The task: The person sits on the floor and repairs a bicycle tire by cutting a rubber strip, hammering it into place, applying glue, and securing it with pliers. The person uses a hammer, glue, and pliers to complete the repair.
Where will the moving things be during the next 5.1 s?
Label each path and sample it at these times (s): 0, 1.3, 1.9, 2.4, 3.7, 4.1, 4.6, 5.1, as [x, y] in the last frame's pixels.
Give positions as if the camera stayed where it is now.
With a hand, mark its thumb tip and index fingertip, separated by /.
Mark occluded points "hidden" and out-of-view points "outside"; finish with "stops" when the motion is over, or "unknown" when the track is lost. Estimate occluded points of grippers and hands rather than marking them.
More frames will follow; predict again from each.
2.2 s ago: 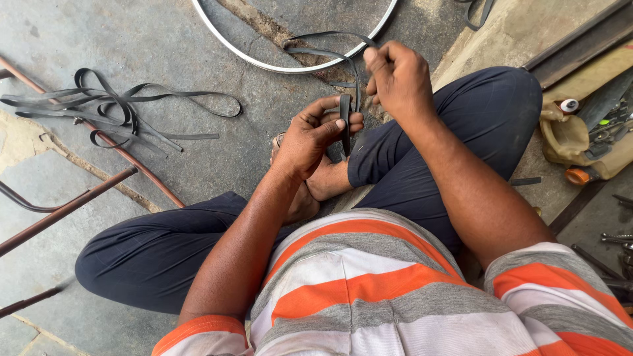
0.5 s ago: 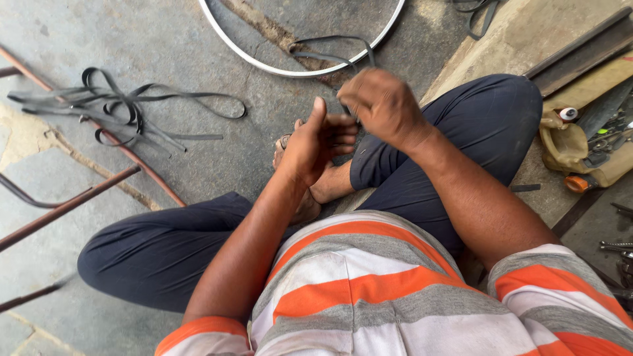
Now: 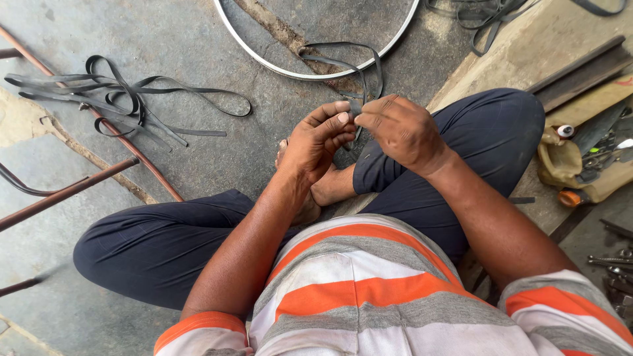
black rubber strip: [364, 83] [351, 80] [349, 78] [351, 81] [389, 99] [394, 102] [391, 99] [371, 89]
left hand: [340, 118]/[345, 110] [354, 128]/[348, 93] [351, 126]/[344, 99] [352, 125]/[349, 110] [360, 137]/[357, 126] [370, 140]/[367, 125] [365, 132]/[359, 118] [355, 126]/[353, 111]
right hand: [365, 124]/[359, 119] [360, 128]/[365, 126] [359, 127]/[361, 120] [364, 131]/[361, 124] [497, 252]/[515, 251] [526, 260]/[515, 245] [483, 257]/[515, 254] [489, 257]/[511, 257]

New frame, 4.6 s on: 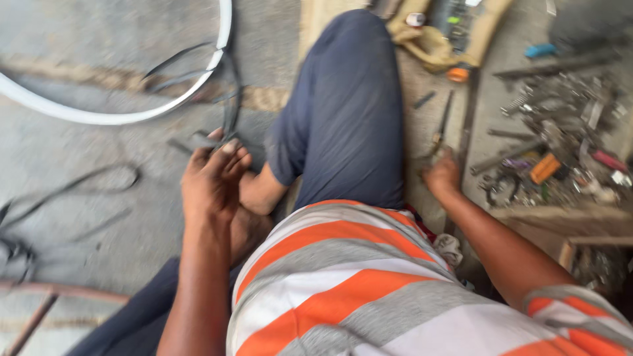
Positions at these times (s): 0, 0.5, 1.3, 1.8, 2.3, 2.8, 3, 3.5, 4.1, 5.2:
black rubber strip: [233, 99] [199, 106] [181, 108] [186, 102] [193, 99] [204, 103] [205, 98] [185, 128] [204, 13] outside
black rubber strip: [64, 190] [64, 190] [64, 190] [64, 190] [64, 190] [64, 190] [64, 190] [64, 190] [64, 190] [60, 204]
brass-handled scissors: [438, 140] [439, 143] [234, 157] [241, 154] [248, 152] [427, 60] [440, 153] [409, 185] stops
left hand: [230, 145]/[222, 133] [215, 147]/[209, 131] [189, 155]/[166, 136] [205, 151]/[182, 143] [211, 151]/[191, 145] [195, 151]/[203, 154] [190, 149]/[199, 150] [286, 179]/[286, 186] [58, 212]/[77, 205] [105, 214]/[107, 209]
right hand: [425, 167]/[447, 148] [426, 166]/[442, 155] [262, 194]/[260, 154] [259, 194]/[261, 156] [273, 172]/[277, 157] [422, 96]/[446, 81] [442, 169]/[454, 159] [342, 124]/[322, 86] [278, 31]/[272, 12] [277, 13]/outside

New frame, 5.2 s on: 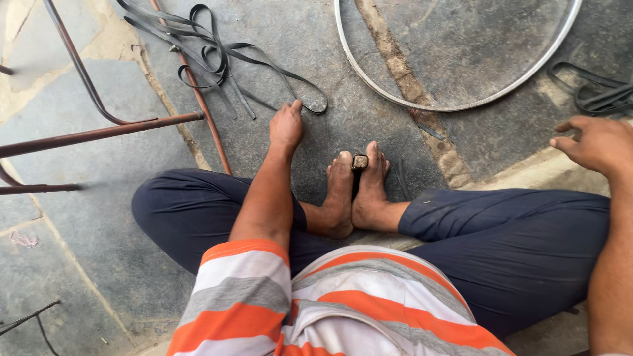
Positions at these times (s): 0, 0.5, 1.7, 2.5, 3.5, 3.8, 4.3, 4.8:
black rubber strip: [277, 69] [310, 81] [311, 81] [371, 136] [396, 166] [392, 163] [381, 130] [379, 153]
left hand: [297, 110]/[300, 108] [422, 135]/[419, 129] [412, 154]/[412, 153] [322, 107]/[329, 110] [405, 173]/[407, 177] [367, 164]/[366, 168] [280, 119]/[282, 115] [344, 154]/[343, 156]
right hand: [552, 145]/[570, 134] [463, 136]/[455, 131] [419, 160]/[417, 155] [460, 178]/[456, 180] [419, 181]/[419, 177] [437, 176]/[438, 174] [508, 168]/[510, 162] [419, 173]/[423, 171]

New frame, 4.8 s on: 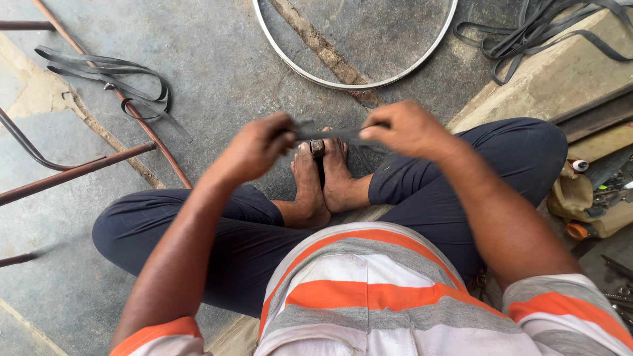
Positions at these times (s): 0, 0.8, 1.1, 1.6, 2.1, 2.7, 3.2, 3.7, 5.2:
black rubber strip: [331, 133] [310, 111] [304, 111] [261, 128] [263, 126] [256, 127] [324, 79] [357, 91] [248, 159]
left hand: [290, 135]/[290, 138] [174, 126]/[176, 125] [182, 124]/[183, 123] [365, 99]/[360, 105] [362, 101]/[353, 108] [364, 108]/[353, 106] [139, 119]/[139, 118] [161, 109]/[115, 88] [329, 157]/[342, 158]
right hand: [365, 136]/[369, 134] [507, 85]/[510, 82] [467, 72]/[474, 67] [385, 91]/[372, 95] [377, 98]/[364, 99] [378, 88]/[376, 91] [570, 17]/[559, 22] [492, 29]/[488, 31] [333, 150]/[331, 154]

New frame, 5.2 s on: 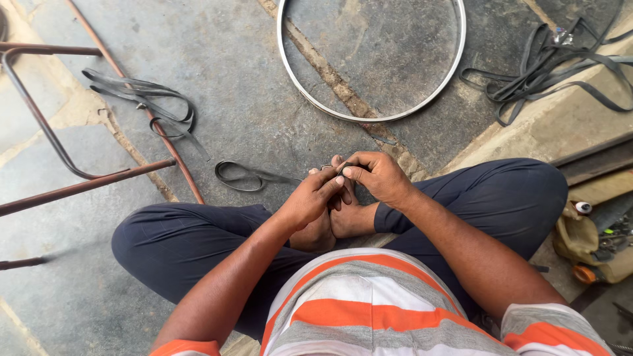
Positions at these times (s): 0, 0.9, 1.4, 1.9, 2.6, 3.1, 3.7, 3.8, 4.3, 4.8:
black rubber strip: [265, 176] [257, 172] [253, 172] [268, 170] [271, 170] [265, 168] [266, 169] [266, 160] [266, 161] [272, 160]
sandpaper-wrapped wooden block: [329, 178] [329, 178] [351, 148] [399, 134] [391, 149] [383, 155] [392, 136] [403, 132] [375, 175] [373, 194]
left hand: [341, 179]/[352, 181] [313, 165]/[317, 164] [295, 155]/[290, 133] [325, 158]/[324, 128] [339, 161]/[344, 155] [341, 162]/[347, 157] [365, 175]/[367, 168] [357, 169]/[358, 161] [349, 172]/[351, 165] [357, 175]/[361, 166]
right hand: [345, 173]/[343, 176] [334, 160]/[338, 149] [342, 152]/[350, 145] [390, 158]/[389, 128] [395, 144]/[379, 134] [382, 156]/[380, 130] [380, 126]/[409, 88] [395, 127]/[427, 92] [373, 170]/[392, 125] [363, 189]/[378, 142]

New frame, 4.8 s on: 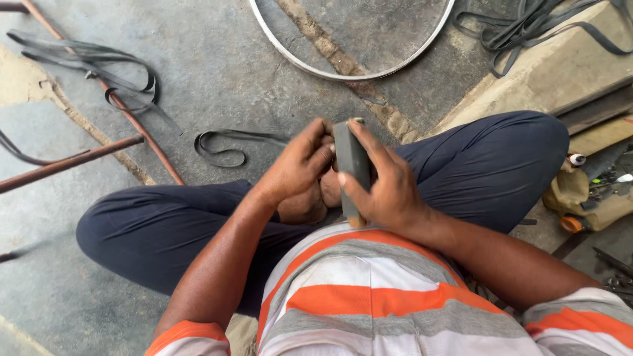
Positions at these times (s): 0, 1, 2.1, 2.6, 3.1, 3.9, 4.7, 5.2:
sandpaper-wrapped wooden block: [352, 171] [374, 97] [356, 174] [349, 156] [361, 120] [352, 159] [374, 125] [377, 120]
left hand: [336, 146]/[340, 136] [346, 150]/[354, 140] [339, 145]/[342, 142] [338, 147]/[344, 138] [343, 149]/[345, 144] [337, 149]/[344, 136] [341, 146]/[347, 111] [341, 137]/[340, 139]
right hand: [343, 163]/[357, 107] [367, 103]/[392, 59] [351, 162]/[371, 108] [343, 152]/[361, 96] [358, 127]/[380, 80] [341, 151]/[360, 96] [353, 131]/[366, 93] [360, 132]/[373, 96]

